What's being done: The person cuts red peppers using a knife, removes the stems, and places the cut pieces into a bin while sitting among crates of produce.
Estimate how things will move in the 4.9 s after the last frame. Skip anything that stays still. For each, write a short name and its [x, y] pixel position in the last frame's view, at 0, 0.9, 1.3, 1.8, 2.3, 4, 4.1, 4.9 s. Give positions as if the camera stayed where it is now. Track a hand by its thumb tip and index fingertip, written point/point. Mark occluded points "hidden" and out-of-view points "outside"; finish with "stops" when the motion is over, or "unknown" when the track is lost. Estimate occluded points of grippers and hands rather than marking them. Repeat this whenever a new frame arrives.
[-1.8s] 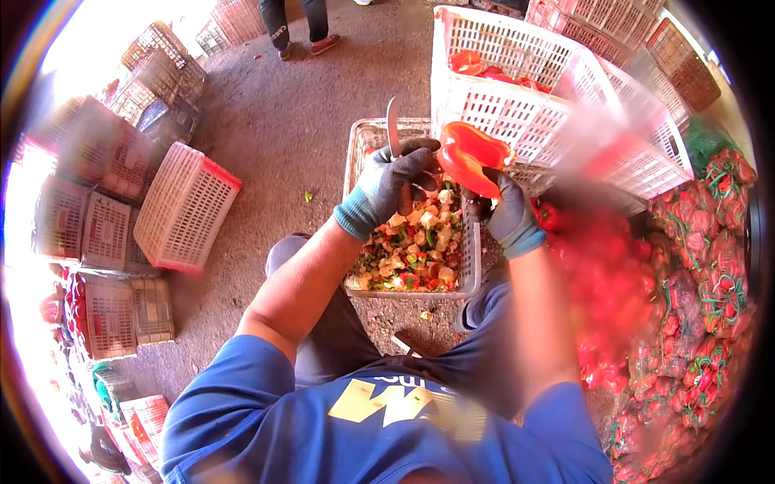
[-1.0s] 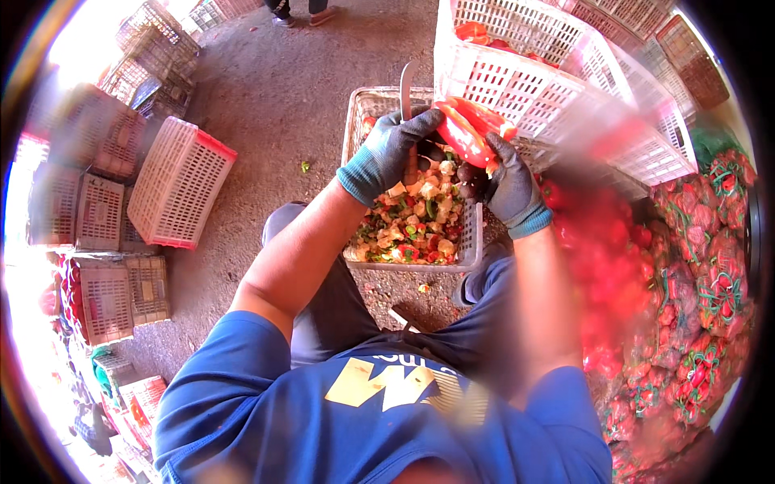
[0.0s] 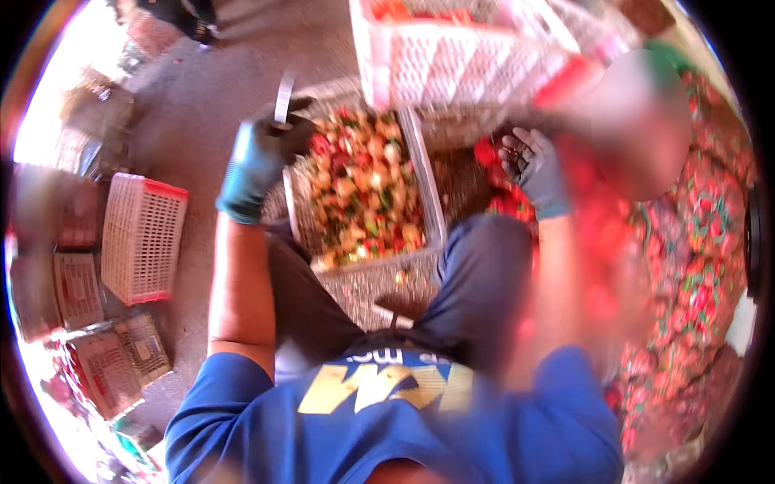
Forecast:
curved knife: [282, 111] [305, 138] [311, 133] [313, 134] [315, 135] [327, 128] [326, 124] [332, 127]
red bell pepper: hidden [498, 210] [498, 210] [498, 210] [494, 212] [378, 138] [378, 134] [387, 105]
left hand: [308, 125]/[309, 105] [330, 155]/[323, 141] [337, 150]/[325, 141] [339, 148]/[328, 140] [340, 150]/[334, 141] [354, 118]/[370, 122] [352, 114]/[369, 120] [365, 127]/[366, 109]
right hand: [535, 134]/[517, 133] [449, 247]/[457, 245] [477, 253]/[483, 256] [483, 209]/[483, 218] [491, 203]/[489, 204] [389, 105]/[374, 114] [388, 101]/[373, 111] [413, 88]/[404, 73]

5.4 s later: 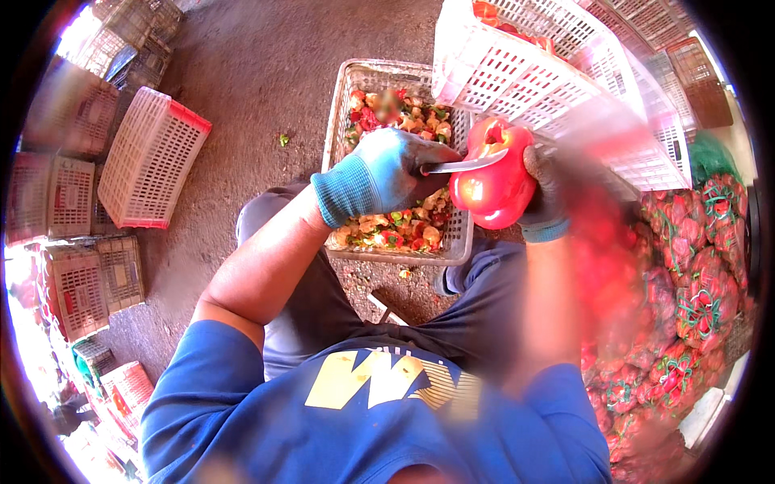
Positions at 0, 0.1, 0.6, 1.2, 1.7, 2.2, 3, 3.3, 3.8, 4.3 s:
curved knife: [454, 166] [451, 166] [447, 165] [449, 161] [451, 152] [452, 157] [416, 105] [401, 108] [397, 108] [416, 118]
red bell pepper: [493, 175] [490, 175] [473, 175] [474, 183] [487, 187] [491, 190] [458, 195] [456, 165] [457, 122] [470, 137]
left hand: [443, 179]/[456, 158] [440, 183]/[452, 160] [431, 180]/[444, 161] [438, 172]/[446, 156] [451, 160]/[459, 131] [459, 162]/[463, 138] [424, 119]/[420, 106] [424, 119]/[422, 144] [437, 117]/[435, 107] [455, 137]/[446, 112]
right hand: [534, 150]/[488, 128] [529, 149]/[483, 129] [508, 153]/[467, 132] [511, 150]/[468, 139] [530, 147]/[475, 139] [518, 157]/[482, 145] [488, 155]/[451, 147] [495, 158]/[469, 121] [493, 146]/[487, 105] [511, 120]/[491, 118]

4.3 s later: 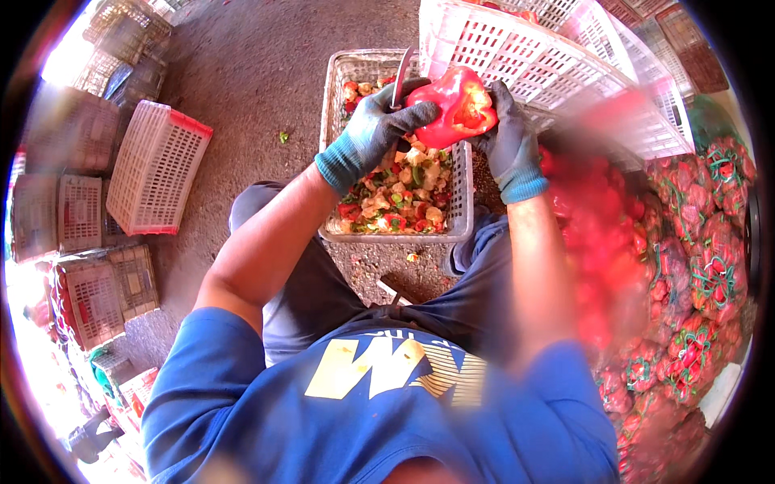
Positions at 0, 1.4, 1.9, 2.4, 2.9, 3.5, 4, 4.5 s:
curved knife: [398, 94] [425, 132] [415, 126] [413, 95] [375, 95] [393, 135] outside [421, 109]
red bell pepper: [454, 108] [465, 109] [482, 103] [452, 129] [472, 143] [426, 172] [478, 135] [478, 111]
left hand: [436, 106]/[428, 87] [439, 149]/[430, 152] [416, 138]/[410, 133] [447, 124]/[441, 94] [399, 113]/[422, 106] [402, 148]/[417, 141] outside [455, 110]/[465, 118]
right hand: [492, 86]/[474, 89] [505, 90]/[475, 96] [518, 87]/[486, 92] [473, 119]/[458, 120] [509, 150]/[471, 137] [453, 190]/[456, 172] [476, 139]/[479, 126] [483, 106]/[482, 92]

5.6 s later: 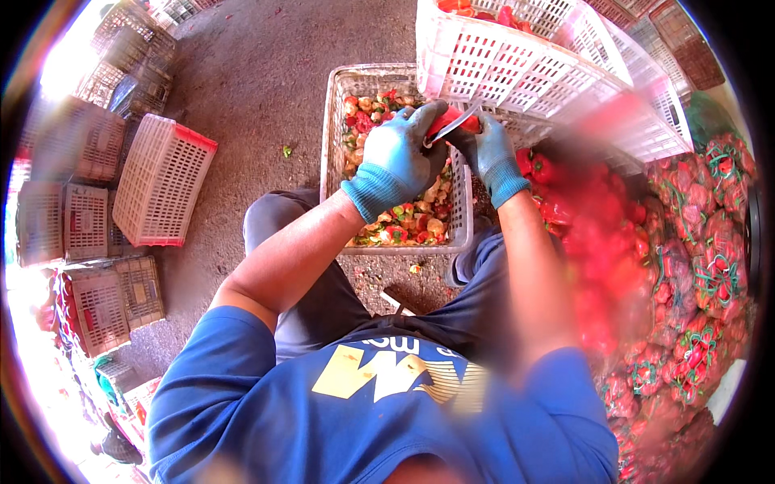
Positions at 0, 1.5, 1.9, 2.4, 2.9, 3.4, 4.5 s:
curved knife: [446, 128] [381, 98] outside [441, 109] [395, 87] stops
red bell pepper: [453, 122] [431, 121] [499, 117] [462, 118] [453, 113] [442, 100] [441, 100]
left hand: [439, 144]/[441, 107] [413, 121]/[411, 101] [451, 12]/outside [456, 131]/[456, 101] [427, 99]/[425, 92] [440, 104]/[438, 94] [438, 95]/[443, 93]
right hand: [443, 122]/[450, 114] [473, 112]/[491, 104] [515, 103]/[494, 102] [482, 99]/[447, 101] [470, 95]/[446, 99] [458, 106]/[452, 106] [458, 105]/[439, 101]

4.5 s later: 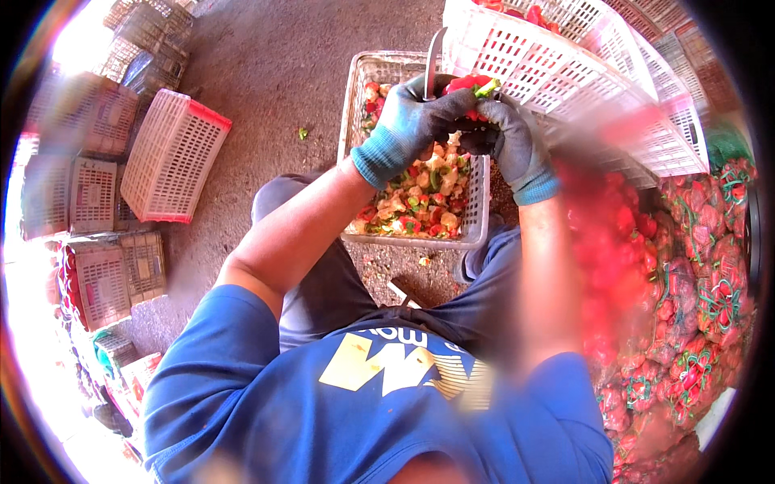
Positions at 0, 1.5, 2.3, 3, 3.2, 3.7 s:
curved knife: [431, 75] [455, 36] [440, 74] [338, 86] [337, 136] [348, 110]
red bell pepper: [471, 94] [460, 161] [474, 105] hidden hidden hidden
left hand: [470, 89]/[473, 87] [487, 42]/[488, 39] [466, 117]/[472, 93] [354, 116]/[352, 104] [342, 154]/[344, 138] [346, 136]/[347, 124]
right hand: [487, 101]/[468, 95] [479, 160]/[462, 157] [499, 109]/[486, 101] [580, 118]/[567, 129] [618, 175]/[602, 177] [522, 246]/[516, 247]

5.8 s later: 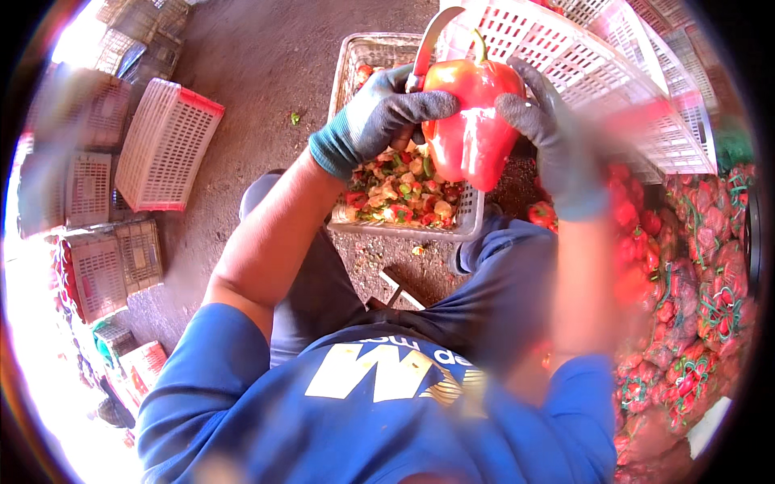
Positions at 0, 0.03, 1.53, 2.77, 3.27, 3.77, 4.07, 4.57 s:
curved knife: [423, 63] [418, 65] [451, 92] [330, 56] [326, 53] outside [422, 93] [373, 53]
large red bell pepper: [472, 121] [467, 126] [463, 92] [454, 117] [491, 149] [481, 147] [510, 108] [427, 67]
left hand: [460, 102]/[455, 93] [451, 105]/[448, 96] [458, 144]/[474, 107] [371, 60]/[385, 57] [352, 52]/[373, 63] outside [437, 85]/[462, 120] [412, 71]/[403, 61]
right hand: [505, 102]/[497, 75] [499, 103]/[489, 77] [501, 77]/[488, 68] [486, 125]/[457, 100] [513, 124]/[487, 86] [504, 135]/[480, 85] [536, 103]/[524, 61] [486, 87]/[507, 69]

